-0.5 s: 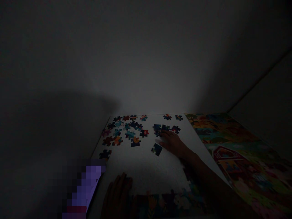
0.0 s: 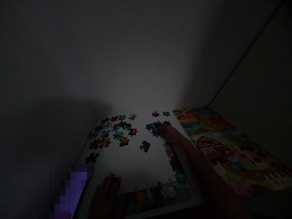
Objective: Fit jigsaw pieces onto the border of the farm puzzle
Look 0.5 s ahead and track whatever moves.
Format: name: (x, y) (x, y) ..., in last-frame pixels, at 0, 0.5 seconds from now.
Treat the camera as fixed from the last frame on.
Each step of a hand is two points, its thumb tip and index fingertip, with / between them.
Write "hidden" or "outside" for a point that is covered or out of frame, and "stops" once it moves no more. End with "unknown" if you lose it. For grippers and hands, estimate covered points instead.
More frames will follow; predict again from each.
right hand: (161, 134)/(158, 135) (157, 132)/(155, 127)

